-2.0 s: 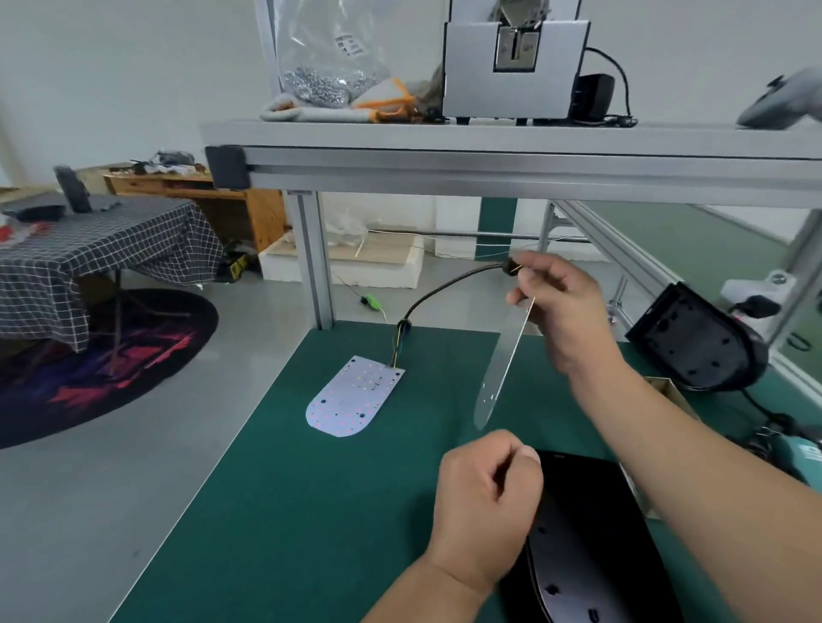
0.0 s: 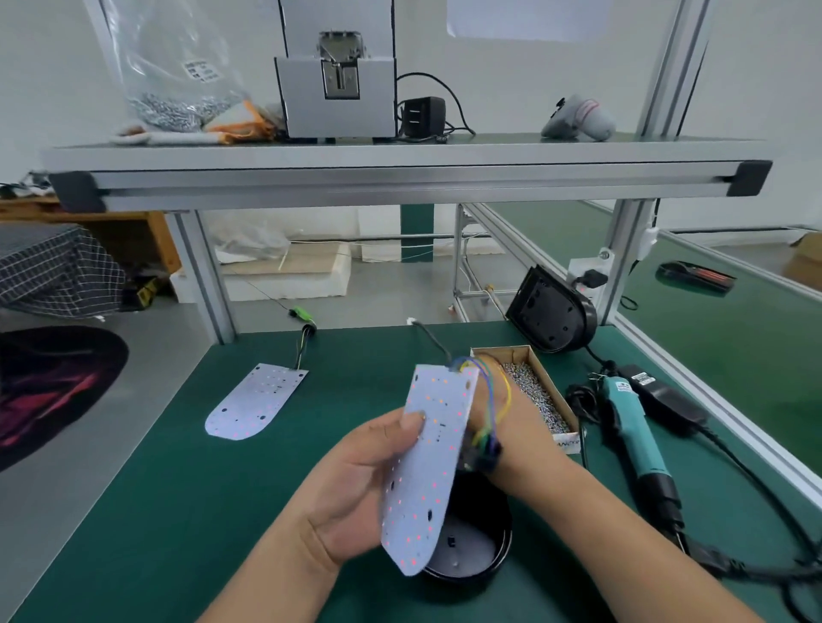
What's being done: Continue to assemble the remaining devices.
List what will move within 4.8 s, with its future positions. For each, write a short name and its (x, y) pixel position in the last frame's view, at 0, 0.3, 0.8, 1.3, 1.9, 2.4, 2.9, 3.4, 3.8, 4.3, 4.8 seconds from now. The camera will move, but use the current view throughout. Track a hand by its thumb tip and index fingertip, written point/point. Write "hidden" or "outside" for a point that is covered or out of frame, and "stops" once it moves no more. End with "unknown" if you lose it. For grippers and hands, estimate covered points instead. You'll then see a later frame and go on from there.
white LED circuit board with attached cable: (428, 465) (321, 436) (292, 383) (378, 426) (389, 430) (386, 436) (391, 441) (392, 438) (392, 434) (386, 430) (369, 410)
black plastic lamp housing: (465, 514) (465, 514) (465, 514) (465, 514) (465, 514) (465, 514) (473, 484) (474, 475) (472, 472) (465, 482) (426, 485)
left hand: (434, 424)/(461, 425) (334, 396)/(334, 405) (279, 362)/(295, 356) (368, 402)/(389, 398) (379, 402)/(399, 394) (382, 412)/(384, 403) (393, 422)/(403, 410) (390, 419)/(406, 400) (390, 417)/(408, 396) (384, 411)/(401, 389) (367, 389)/(380, 364)
right hand: (467, 421)/(456, 404) (495, 370)/(497, 369) (534, 362)/(535, 359) (458, 386)/(464, 384) (449, 410)/(454, 407) (454, 418)/(449, 413) (445, 415)/(457, 425) (440, 412)/(447, 404) (440, 410)/(440, 401) (433, 406)/(451, 427) (425, 413)/(442, 408)

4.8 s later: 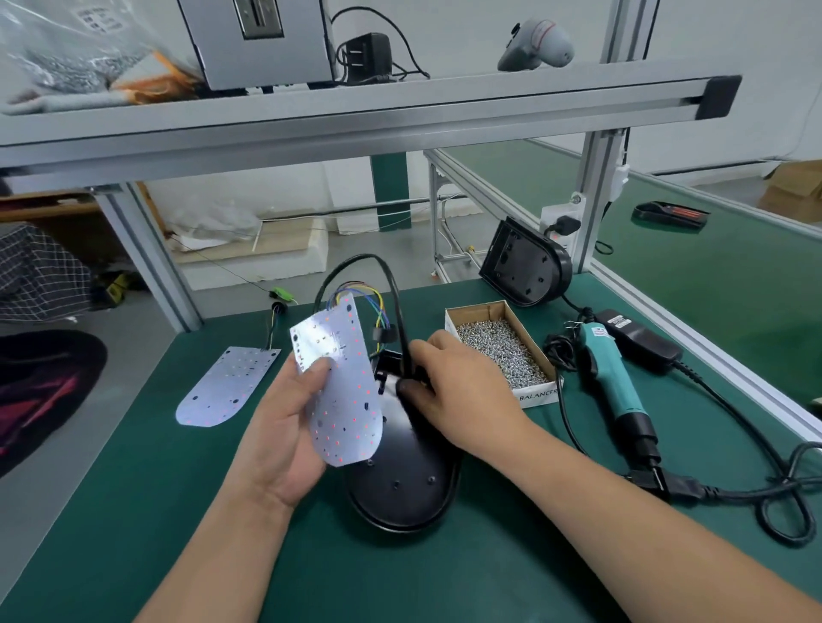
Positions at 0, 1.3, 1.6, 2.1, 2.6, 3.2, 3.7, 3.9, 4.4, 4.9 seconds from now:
white LED circuit board with attached cable: (338, 382) (354, 402) (371, 405) (335, 398) (389, 441) (276, 370) (364, 413) (352, 407) (345, 393) (325, 388)
black plastic lamp housing: (402, 450) (372, 455) (390, 462) (401, 401) (428, 378) (322, 339) (408, 392) (393, 397) (374, 369) (341, 360)
left hand: (332, 360)/(345, 334) (350, 375)/(357, 355) (362, 379)/(367, 359) (321, 363)/(345, 347) (384, 403)/(402, 389) (255, 341)/(284, 331) (357, 370)/(378, 359) (342, 368)/(370, 366) (324, 364)/(336, 351) (301, 364)/(311, 348)
right hand: (398, 379)/(415, 371) (516, 281)/(511, 291) (425, 371)/(416, 366) (432, 347)/(431, 359) (440, 345)/(435, 355) (518, 293)/(510, 304) (419, 353)/(410, 322) (416, 362)/(418, 353) (403, 399)/(408, 399) (416, 380)/(444, 318)

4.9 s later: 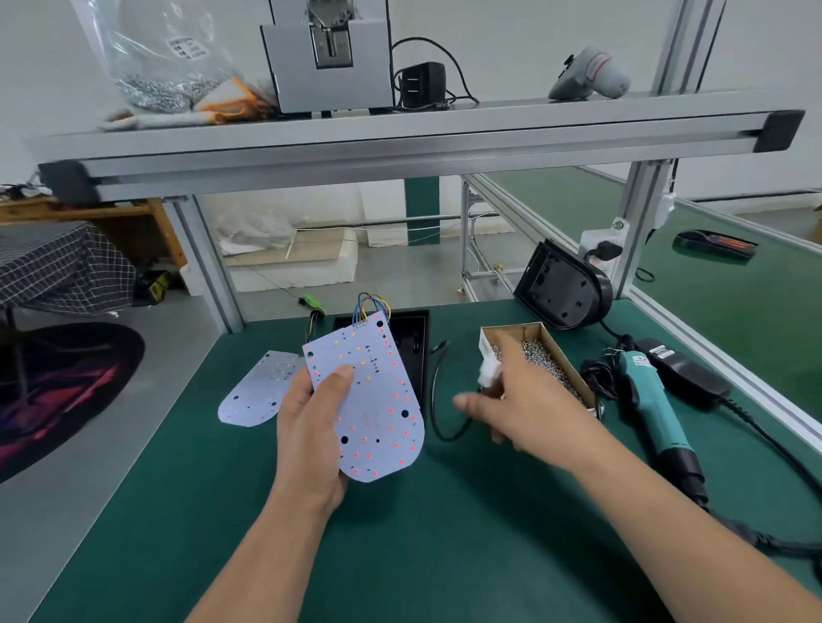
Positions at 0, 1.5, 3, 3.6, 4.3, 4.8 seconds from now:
white LED circuit board with attached cable: (366, 398) (512, 460) (469, 460) (474, 463) (477, 462) (482, 467)
black plastic lamp housing: (392, 372) (458, 431) (423, 399) (428, 397) (432, 401) (444, 404)
left hand: (346, 373)/(354, 358) (434, 417)/(412, 340) (415, 389)/(391, 335) (418, 385)/(389, 329) (420, 386)/(395, 338) (429, 387)/(400, 334)
right hand: (454, 397)/(483, 336) (474, 360)/(481, 352) (437, 347)/(428, 336) (445, 340)/(422, 331) (445, 339)/(432, 333) (442, 352)/(444, 367)

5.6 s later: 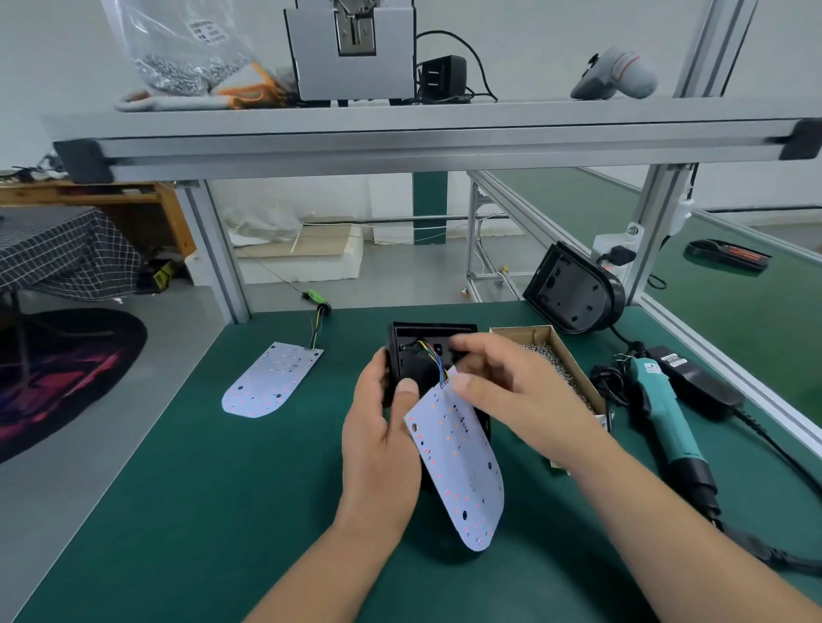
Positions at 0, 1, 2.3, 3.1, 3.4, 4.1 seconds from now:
white LED circuit board with attached cable: (456, 462) (454, 415) (441, 413) (435, 426) (455, 433) (399, 415)
black plastic lamp housing: (433, 401) (453, 415) (438, 412) (433, 426) (450, 432) (404, 409)
left hand: (402, 385)/(411, 348) (422, 378)/(425, 357) (421, 385)/(402, 350) (429, 394)/(410, 369) (443, 397)/(434, 376) (391, 379)/(421, 391)
right hand: (453, 378)/(447, 347) (496, 370)/(471, 341) (481, 360)/(465, 361) (462, 372)/(464, 364) (467, 392)/(437, 373) (458, 397)/(447, 387)

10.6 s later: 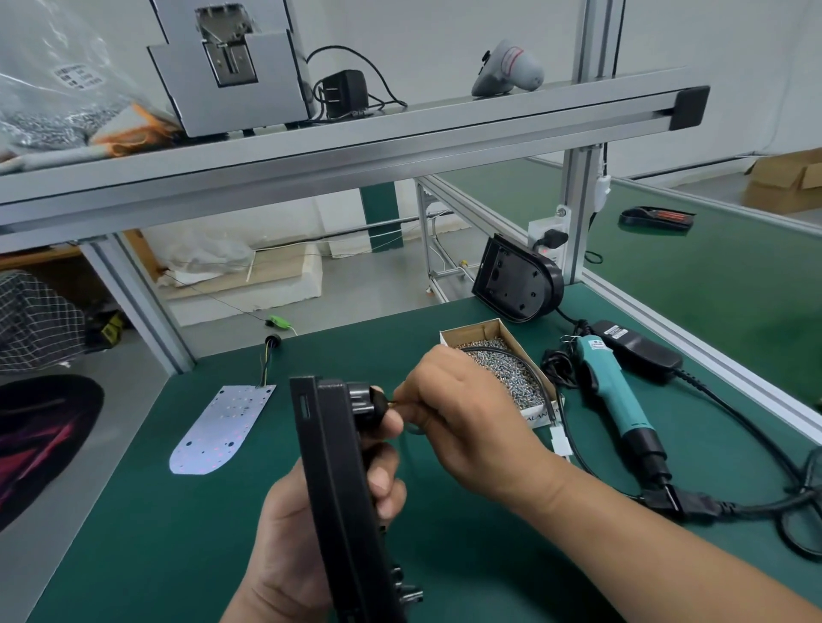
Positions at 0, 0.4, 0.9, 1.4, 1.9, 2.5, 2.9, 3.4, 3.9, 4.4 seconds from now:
white LED circuit board with attached cable: hidden hidden hidden hidden hidden (376, 473) (382, 466) (381, 442) (394, 449) (396, 474)
black plastic lamp housing: hidden hidden hidden (368, 499) (378, 493) (381, 478) (375, 465) (389, 433) (398, 439) (395, 479)
right hand: (403, 389)/(410, 401) (409, 400)/(395, 391) (399, 400)/(384, 362) (386, 411)/(372, 367) (386, 400)/(374, 363) (394, 395)/(365, 359) (425, 382)/(391, 361) (416, 412)/(396, 350) (427, 419)/(405, 378) (474, 323)/(473, 339)

